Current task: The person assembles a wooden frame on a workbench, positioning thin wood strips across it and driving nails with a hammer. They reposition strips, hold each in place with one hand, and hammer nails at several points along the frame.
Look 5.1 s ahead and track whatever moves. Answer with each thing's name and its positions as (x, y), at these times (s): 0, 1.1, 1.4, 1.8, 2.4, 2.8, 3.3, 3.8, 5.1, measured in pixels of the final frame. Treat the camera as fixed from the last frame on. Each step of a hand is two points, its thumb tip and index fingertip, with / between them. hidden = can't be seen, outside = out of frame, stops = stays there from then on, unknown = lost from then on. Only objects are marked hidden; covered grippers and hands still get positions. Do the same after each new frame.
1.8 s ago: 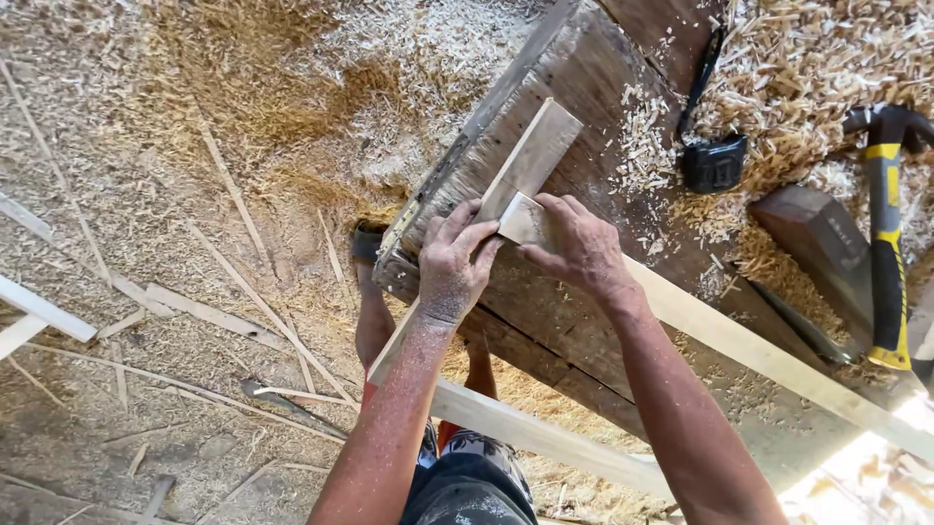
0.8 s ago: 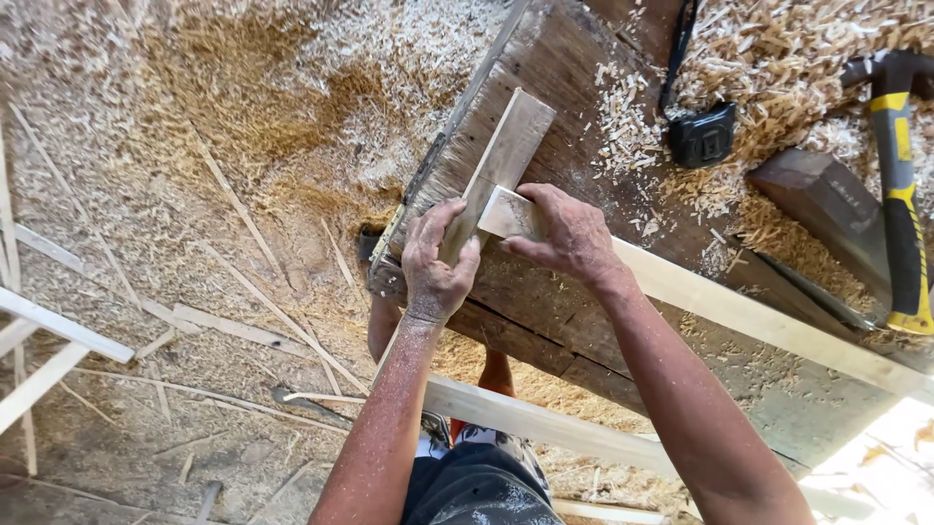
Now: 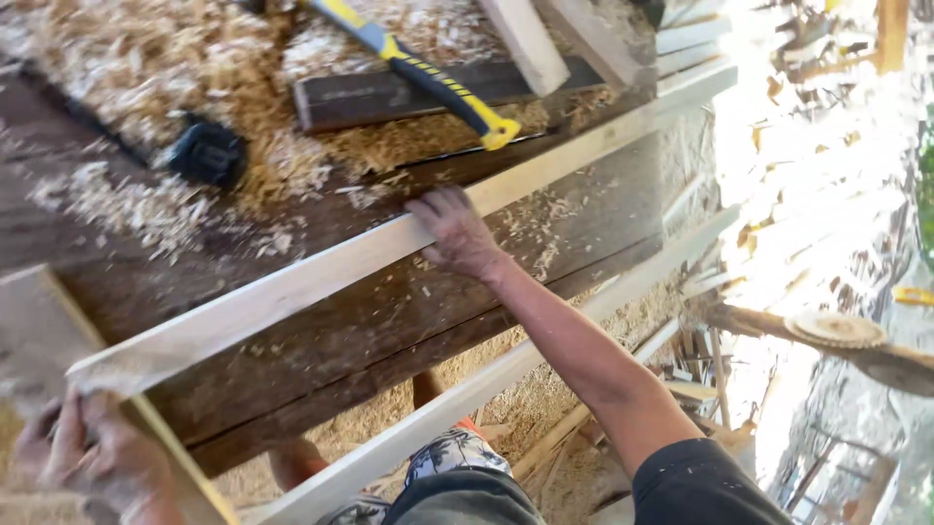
yellow and black claw hammer: (397, 55) (397, 55) (443, 37) (421, 92) (320, 310) (355, 321) (328, 328) (335, 328) (327, 331)
long pale wood strip: (423, 229) (471, 223) (473, 215) (438, 209) (430, 194) (440, 208) (435, 200) stops
L-shaped wooden frame (short board with attached strip): (109, 401) (158, 406) (146, 362) (152, 392) (133, 387) (133, 401) (134, 396) (138, 387) (129, 372)
left hand: (99, 411)/(87, 401) (144, 377)/(127, 371) (149, 336)/(44, 357) (149, 336)/(44, 371) (131, 346)/(122, 346) (110, 356)/(106, 354) (118, 351)/(116, 351) outside (78, 361)/(61, 354)
right hand: (420, 253)/(407, 205) (449, 160)/(478, 131) (471, 82)/(500, 62) (416, 160)/(430, 165) (302, 357)/(323, 351) (343, 358)/(360, 357) (317, 365)/(333, 364) (319, 365)/(334, 362) (315, 369)/(327, 355)

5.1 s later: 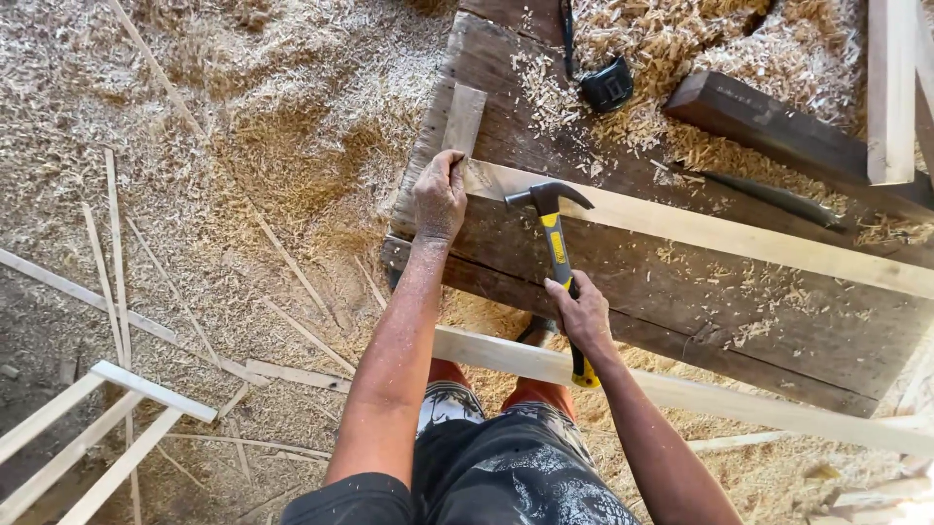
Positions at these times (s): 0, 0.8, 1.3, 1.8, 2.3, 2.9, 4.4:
yellow and black claw hammer: (562, 270) (558, 232) (537, 235) (538, 247) (537, 252) (542, 250) (570, 230)
long pale wood strip: (715, 235) (715, 235) (715, 235) (715, 235) (715, 235) (715, 235) (714, 261)
L-shaped wooden frame (short board with attached strip): (445, 197) (449, 194) (445, 197) (445, 202) (442, 209) (439, 213) (432, 216)
left hand: (457, 162)/(455, 152) (462, 166)/(463, 156) (462, 171)/(462, 159) (463, 172)/(461, 162) (465, 192)/(434, 168) (455, 187)/(444, 174) (455, 185)/(446, 178)
right hand: (550, 282)/(556, 282) (550, 274)/(556, 261) (532, 273)/(545, 268) (545, 291)/(555, 295) (538, 288)/(552, 296) (526, 272)/(543, 276) (540, 261)/(549, 264)

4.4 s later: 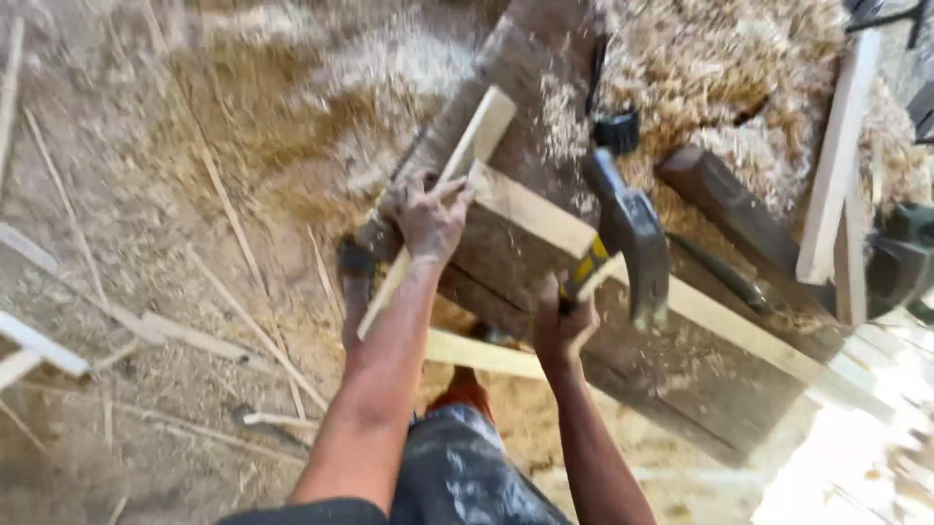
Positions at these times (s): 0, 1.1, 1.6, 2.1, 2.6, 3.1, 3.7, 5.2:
yellow and black claw hammer: (595, 260) (867, 474) (867, 474) (867, 474) (867, 474) (867, 474) (867, 474) (548, 248)
long pale wood strip: (686, 302) (650, 308) (631, 273) (685, 298) (672, 297) (654, 244) (677, 272) (704, 303)
L-shaped wooden frame (short board with attached strip): (438, 211) (377, 186) (438, 198) (474, 210) (480, 197) (461, 164) (487, 167) (469, 207)
left hand: (475, 189)/(465, 179) (426, 177)/(419, 160) unknown
right hand: (553, 281)/(561, 285) (585, 410)/(569, 403) (597, 415)/(573, 394) (640, 438)/(605, 418) (642, 445)/(613, 416) (633, 407)/(606, 387) (646, 405)/(614, 418) (552, 290)/(554, 293)

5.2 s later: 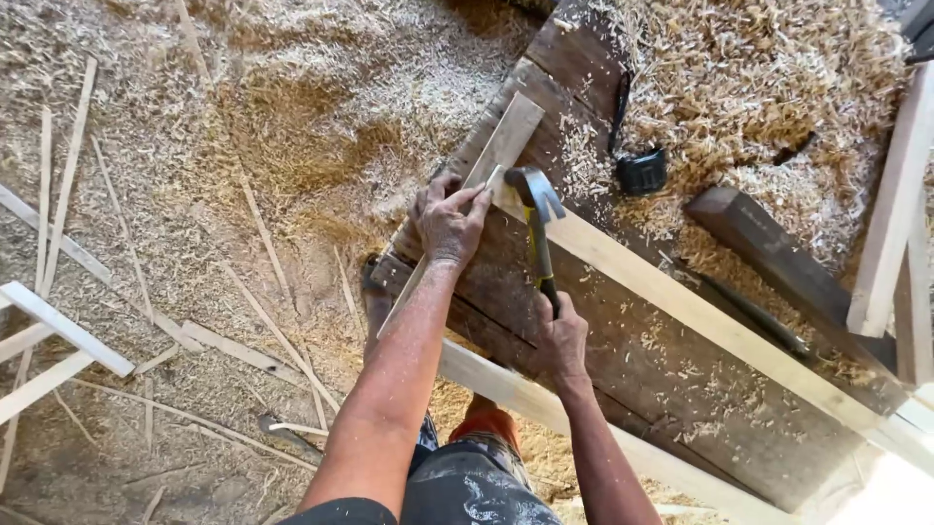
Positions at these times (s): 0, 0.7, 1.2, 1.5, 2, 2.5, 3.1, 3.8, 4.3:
yellow and black claw hammer: (540, 255) (554, 244) (554, 221) (600, 288) (616, 365) (600, 345) stops
long pale wood strip: (708, 321) (701, 319) (698, 305) (719, 330) (700, 313) (677, 307) (661, 292) (715, 307) (715, 282)
L-shaped wooden frame (short board with attached strip): (461, 211) (462, 208) (464, 192) (471, 213) (459, 198) (438, 179) (431, 190) (463, 197) (463, 197)
left hand: (488, 198)/(479, 189) (487, 192)/(479, 187) (487, 188)/(481, 186) (485, 196)/(485, 183) (498, 217)/(488, 182) (476, 209)/(474, 185) (471, 220)/(472, 195) (485, 232)/(464, 195) unknown
right hand: (543, 298)/(548, 303) (553, 299)/(553, 308) (553, 276)/(561, 285) (588, 329)/(591, 331) (635, 386)/(657, 382) (734, 334)/(724, 332) (747, 336)/(736, 339) (844, 394)/(841, 392) (891, 320)/(929, 322)

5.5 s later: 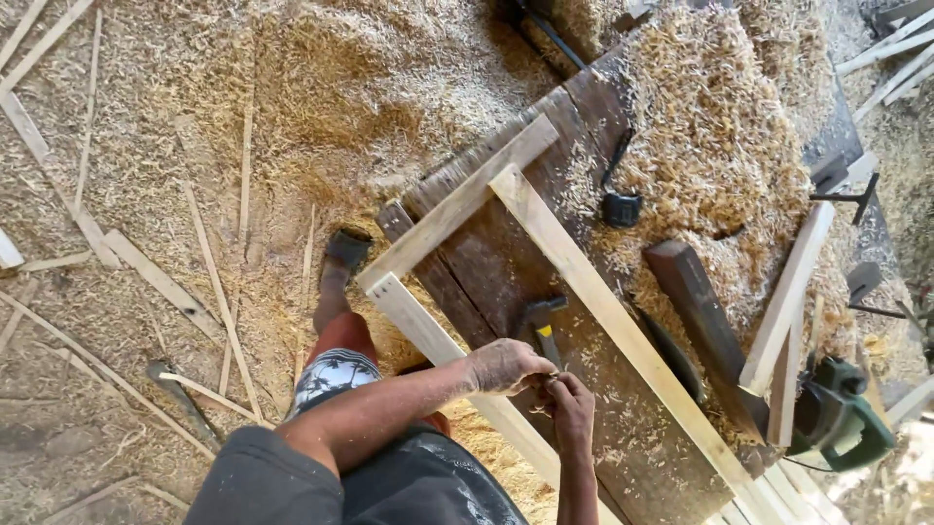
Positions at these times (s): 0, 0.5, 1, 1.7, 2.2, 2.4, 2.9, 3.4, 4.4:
yellow and black claw hammer: (552, 354) (567, 372) (556, 389) (569, 283) (524, 257) (529, 253) (572, 303) (542, 262) (538, 214)
L-shaped wooden frame (short board with attached strip): (460, 204) (460, 204) (460, 204) (473, 177) (473, 173) (474, 172) (465, 187) stops
left hand: (531, 383)/(552, 370) (482, 221)/(484, 220) (507, 164)/(504, 159) (503, 175)/(504, 167) (502, 173)/(501, 166) (502, 172)/(501, 165) (485, 195)/(477, 150) stops
right hand: (553, 378)/(544, 378) (555, 383)/(580, 371) (552, 397)/(562, 399) (561, 299)/(548, 295) (524, 280)/(521, 286) (523, 273)/(522, 281) (540, 284)/(536, 278) (526, 266)/(520, 278) (520, 253)/(520, 267)

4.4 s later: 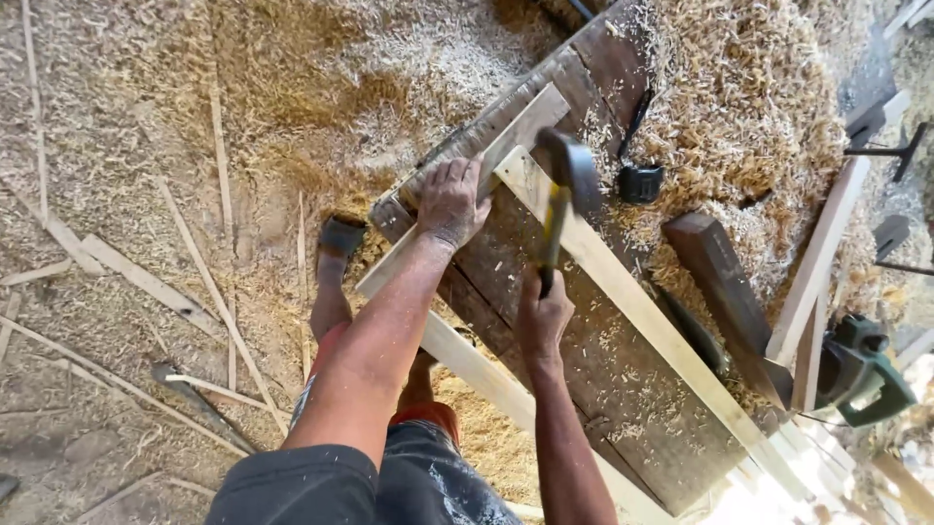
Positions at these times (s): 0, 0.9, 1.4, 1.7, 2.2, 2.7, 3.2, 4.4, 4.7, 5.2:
yellow and black claw hammer: (555, 230) (645, 515) (706, 521) (706, 521) (685, 502) (559, 511) (589, 486) outside outside outside
long pale wood strip: (654, 318) (654, 318) (654, 318) (654, 318) (654, 318) (679, 365) (685, 363) (745, 443) stops
L-shaped wooden frame (short board with attached strip): (464, 190) (558, 223) (558, 223) (558, 223) (521, 222) (458, 166) (452, 129) (523, 337) stops
left hand: (488, 202)/(477, 152) (377, 307)/(334, 268) (342, 381)/(302, 349) (390, 350)/(385, 315) (450, 299)/(447, 243) (478, 242)/(471, 161) (470, 218)/(467, 166) unknown
right hand: (534, 270)/(534, 282) (590, 484)/(601, 482) (657, 488)/(664, 498) outside (614, 437)/(632, 417) (557, 461)/(554, 464) (575, 448)/(575, 443) outside outside outside

